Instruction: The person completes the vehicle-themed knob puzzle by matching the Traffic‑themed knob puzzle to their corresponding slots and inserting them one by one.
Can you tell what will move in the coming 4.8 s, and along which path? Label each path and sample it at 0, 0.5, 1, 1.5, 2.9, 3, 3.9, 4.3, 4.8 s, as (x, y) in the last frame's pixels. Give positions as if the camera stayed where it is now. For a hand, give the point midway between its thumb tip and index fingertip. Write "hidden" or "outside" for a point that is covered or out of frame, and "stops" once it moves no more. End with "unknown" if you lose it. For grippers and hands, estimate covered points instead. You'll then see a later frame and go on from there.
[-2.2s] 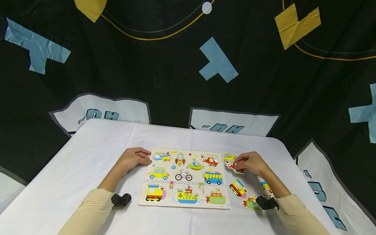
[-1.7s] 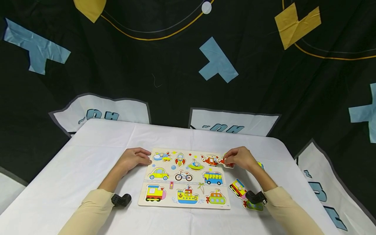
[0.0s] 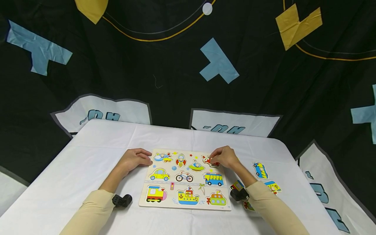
right hand: (206, 159) (205, 159) (205, 159) (208, 157) (225, 155) (225, 155) (225, 156) (225, 156) (222, 154)

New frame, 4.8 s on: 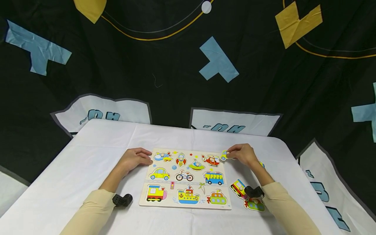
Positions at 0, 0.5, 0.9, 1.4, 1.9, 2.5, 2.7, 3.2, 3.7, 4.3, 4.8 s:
yellow car puzzle piece: (226, 156) (215, 156) (203, 160) (189, 164) (178, 169) (167, 173) (164, 174) (161, 175) stops
right hand: (222, 153) (211, 154) (198, 156) (184, 162) (174, 167) (164, 171) (162, 172) (158, 172) stops

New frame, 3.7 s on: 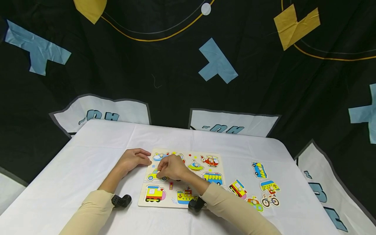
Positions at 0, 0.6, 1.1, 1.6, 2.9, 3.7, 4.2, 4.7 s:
right hand: (154, 173) (155, 173) (155, 174) (161, 169) (219, 160) (255, 176) (262, 189) (262, 196)

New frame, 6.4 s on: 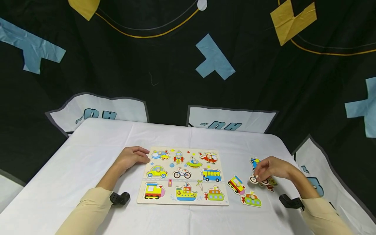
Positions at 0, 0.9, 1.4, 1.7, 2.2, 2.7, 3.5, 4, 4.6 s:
bicycle puzzle piece: (259, 180) (234, 169) (216, 169) (206, 169) (190, 173) (183, 173) stops
right hand: (251, 177) (226, 167) (209, 167) (198, 168) (184, 170) (177, 171) (176, 173) (181, 167) (198, 160)

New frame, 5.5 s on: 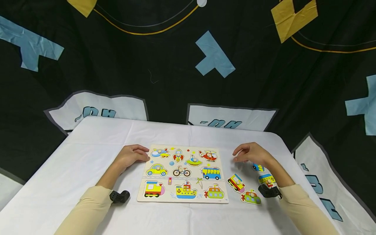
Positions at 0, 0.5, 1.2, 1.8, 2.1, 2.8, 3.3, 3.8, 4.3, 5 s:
blue bus puzzle piece: (258, 166) (258, 166) (258, 166) (257, 164) (257, 164) (256, 163) (252, 161) (237, 163) (224, 169) (214, 172)
right hand: (229, 156) (246, 157) (254, 158) (252, 162) (252, 162) (252, 161) (247, 158) (231, 161) (219, 167) (209, 170)

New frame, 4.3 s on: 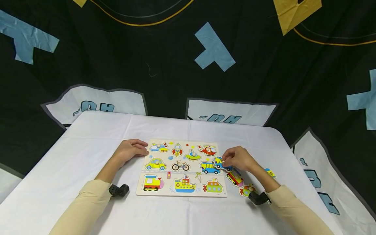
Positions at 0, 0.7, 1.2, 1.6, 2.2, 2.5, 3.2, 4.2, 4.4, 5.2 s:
blue bus puzzle piece: (223, 164) (213, 167) stops
right hand: (218, 162) (208, 165) (206, 166) (205, 166) (204, 167) (204, 167) (220, 166) (232, 177) stops

